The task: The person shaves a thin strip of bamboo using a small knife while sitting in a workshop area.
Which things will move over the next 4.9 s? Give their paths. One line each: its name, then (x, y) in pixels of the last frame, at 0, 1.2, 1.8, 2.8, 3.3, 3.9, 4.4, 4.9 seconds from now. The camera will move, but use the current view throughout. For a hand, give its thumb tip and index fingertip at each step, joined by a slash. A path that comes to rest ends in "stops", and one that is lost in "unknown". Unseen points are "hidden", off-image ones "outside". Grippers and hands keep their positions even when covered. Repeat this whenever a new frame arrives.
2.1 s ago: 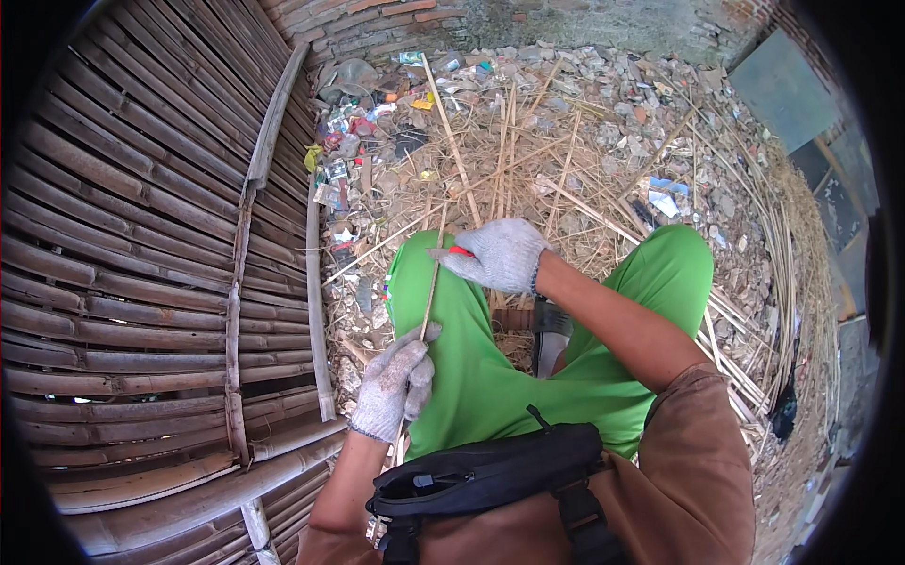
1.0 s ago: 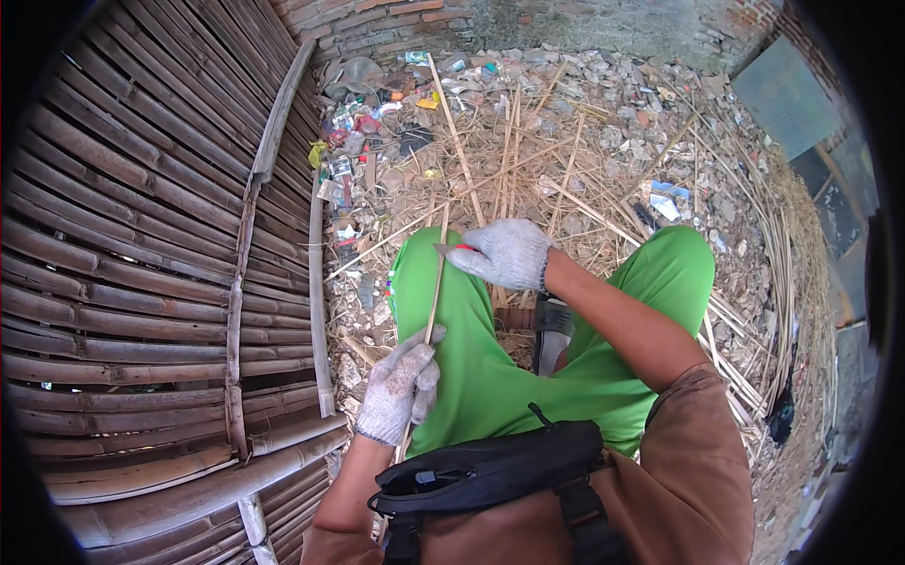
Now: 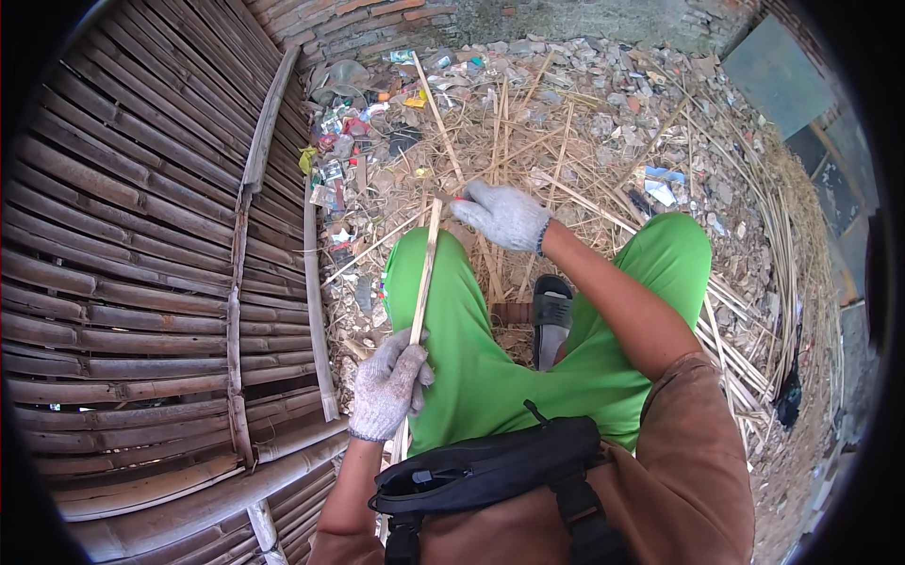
thin bamboo strip: (416, 336) (382, 351) (331, 346) (395, 354) (400, 347) (373, 346) (373, 356) (406, 352)
small red-handled knife: (462, 202) (490, 195) (467, 240) (462, 219) (479, 214) (469, 221) (466, 216) (458, 212)
left hand: (417, 349)/(425, 339) (418, 382)/(413, 346) (305, 380)/(294, 336) (391, 363)/(384, 347) (400, 359)/(383, 341) (349, 368)/(351, 322) (333, 365)/(342, 319) (439, 372)/(442, 327)
right hand: (456, 207)/(475, 208) (454, 177)/(458, 193) (438, 210)/(439, 246) (439, 226)/(462, 214) (445, 202)/(450, 210) (456, 224)/(478, 221) (444, 221)/(461, 211) (436, 219)/(452, 212)

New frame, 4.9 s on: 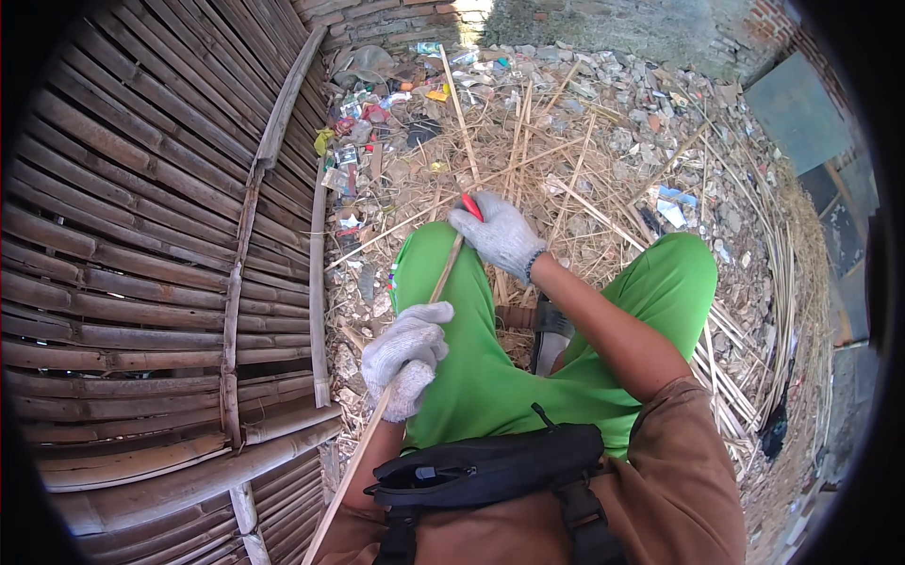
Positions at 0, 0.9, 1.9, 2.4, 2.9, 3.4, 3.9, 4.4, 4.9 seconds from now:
small red-handled knife: (474, 210) (471, 254) (497, 218) (468, 255) (471, 242) (501, 202) (469, 248) (470, 250) (467, 227)
left hand: (446, 371)/(452, 326) (432, 373)/(439, 334) (413, 388)/(423, 349) (421, 367)/(434, 337) (425, 362)/(432, 372) (422, 371)/(432, 354) (422, 367)/(421, 370) (423, 382)/(428, 354) (421, 373)/(426, 348)
right hand: (451, 215)/(467, 210) (460, 263)/(475, 257) (488, 222)/(499, 222) (463, 262)/(480, 256) (460, 249)/(479, 246) (486, 200)/(497, 213) (457, 258)/(484, 255) (456, 256)/(485, 259) (455, 233)/(477, 237)

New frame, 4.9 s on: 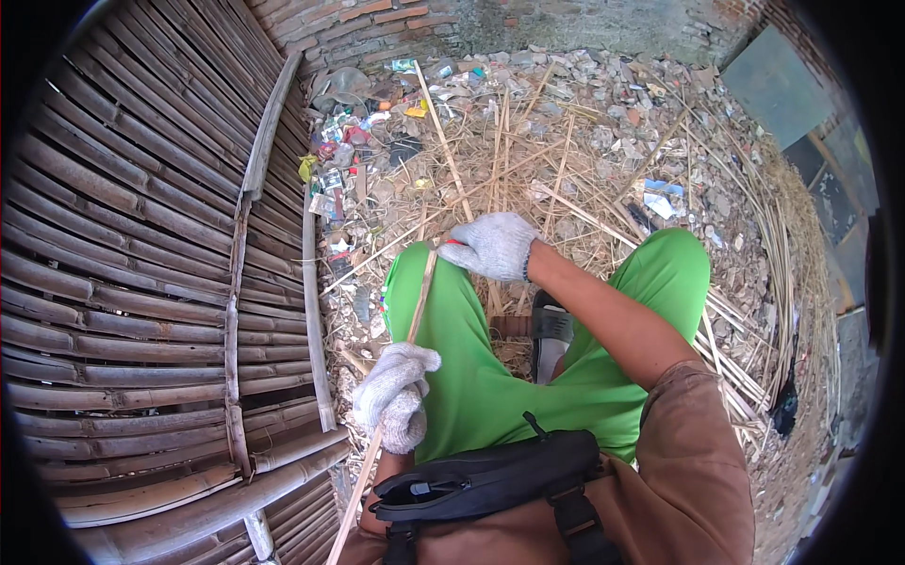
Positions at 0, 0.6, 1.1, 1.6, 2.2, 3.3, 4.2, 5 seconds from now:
thin bamboo strip: (404, 360) (400, 372) (374, 365) (408, 371) (407, 355) (412, 356) (406, 356) (412, 351)
small red-handled knife: (454, 243) (456, 228) (470, 208) (451, 228) (448, 268) (447, 268) (472, 206) (447, 271)
left hand: (417, 392)/(420, 367) (414, 404)/(422, 403) (410, 454)/(442, 394) (408, 386)/(413, 363) (411, 343)/(425, 356) (416, 341)/(431, 358) (407, 346)/(424, 361) (414, 335)/(433, 348)
right hand: (442, 250)/(465, 251) (434, 240)/(446, 252) (442, 217)/(448, 221) (419, 246)/(419, 244) (447, 276)/(462, 263) (435, 281)/(459, 267) (464, 216)/(484, 215) (444, 282)/(465, 274)

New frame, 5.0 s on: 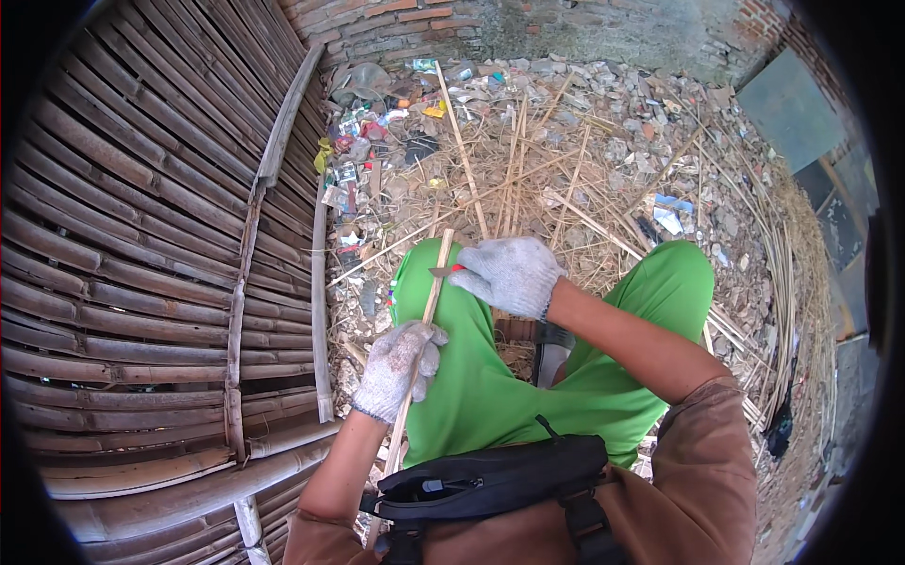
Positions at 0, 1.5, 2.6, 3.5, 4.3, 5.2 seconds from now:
small red-handled knife: (460, 268) (460, 245) (490, 222) (457, 262) (498, 201) (459, 283)
left hand: (423, 329)/(441, 344) (421, 332)/(440, 346) (421, 346)/(441, 363) (423, 333)/(436, 346) (420, 338)/(444, 347) (417, 326)/(434, 335)
right hand: (457, 279)/(477, 273) (454, 256)/(474, 249) (476, 231)/(501, 226) (448, 276)/(475, 267) (469, 185)/(474, 203) (454, 291)/(480, 283)

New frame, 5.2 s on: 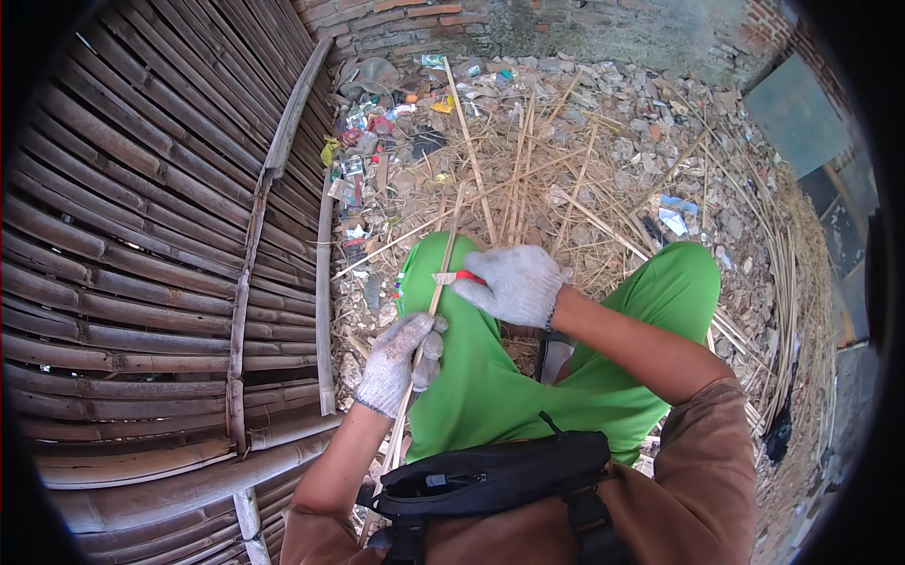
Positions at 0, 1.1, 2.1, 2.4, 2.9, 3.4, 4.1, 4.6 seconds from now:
small red-handled knife: (465, 277) (461, 266) (555, 159) (482, 187) (499, 198) (474, 251) (471, 239) (467, 249)
left hand: (423, 319)/(440, 328) (420, 326)/(440, 335) (417, 346)/(433, 358) (431, 333)/(441, 345) (439, 338)/(444, 342) (424, 342)/(432, 354) (424, 347)/(432, 358) (422, 349)/(431, 362)
right hand: (461, 285)/(487, 277) (448, 283)/(479, 274) (532, 162)/(551, 172) (459, 190)/(471, 213) (472, 188)/(467, 208) (461, 257)/(491, 254) (456, 249)/(491, 251) (451, 258)/(488, 260)

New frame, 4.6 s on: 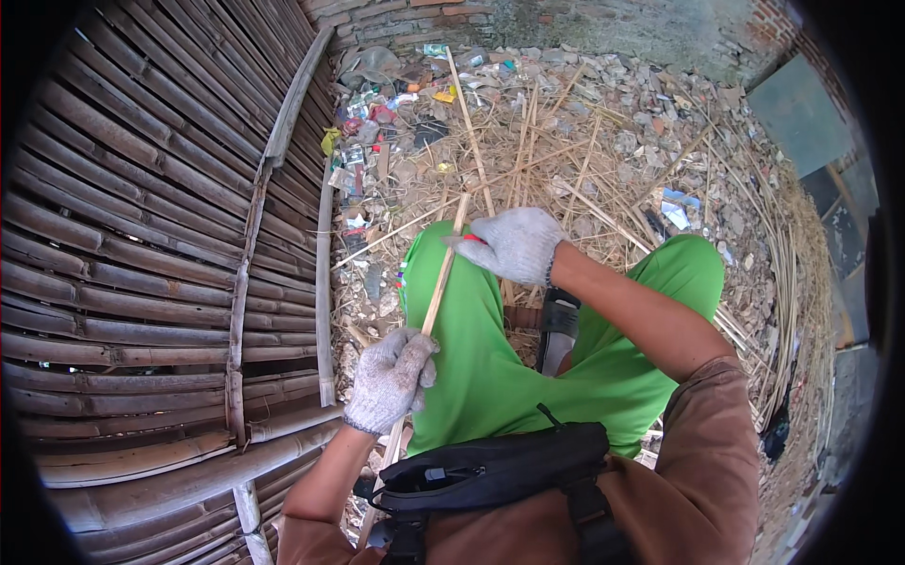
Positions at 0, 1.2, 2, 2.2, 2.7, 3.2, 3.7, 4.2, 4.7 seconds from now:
thin bamboo strip: (426, 332) (429, 331) (430, 338) (434, 347) (423, 340) (428, 346) (429, 343) (420, 346) (422, 350)
small red-handled knife: (472, 239) (476, 241) (475, 254) (501, 214) (470, 248) (481, 244) (478, 247) (508, 202) (490, 217)
left hand: (426, 339)/(434, 353) (430, 341)/(436, 354) (431, 349)/(433, 362) (433, 361)/(433, 367) (421, 354)/(418, 352) (426, 361)/(420, 361) (428, 360)/(423, 356) (417, 364)/(412, 358) (420, 367)/(417, 362)
right hand: (456, 247)/(492, 250) (459, 249)/(500, 254) (459, 258)/(495, 260) (484, 225)/(517, 237) (458, 259)/(494, 261) (463, 251)/(501, 255) (462, 258)/(501, 262) (495, 206)/(522, 214) (469, 222)/(503, 234)

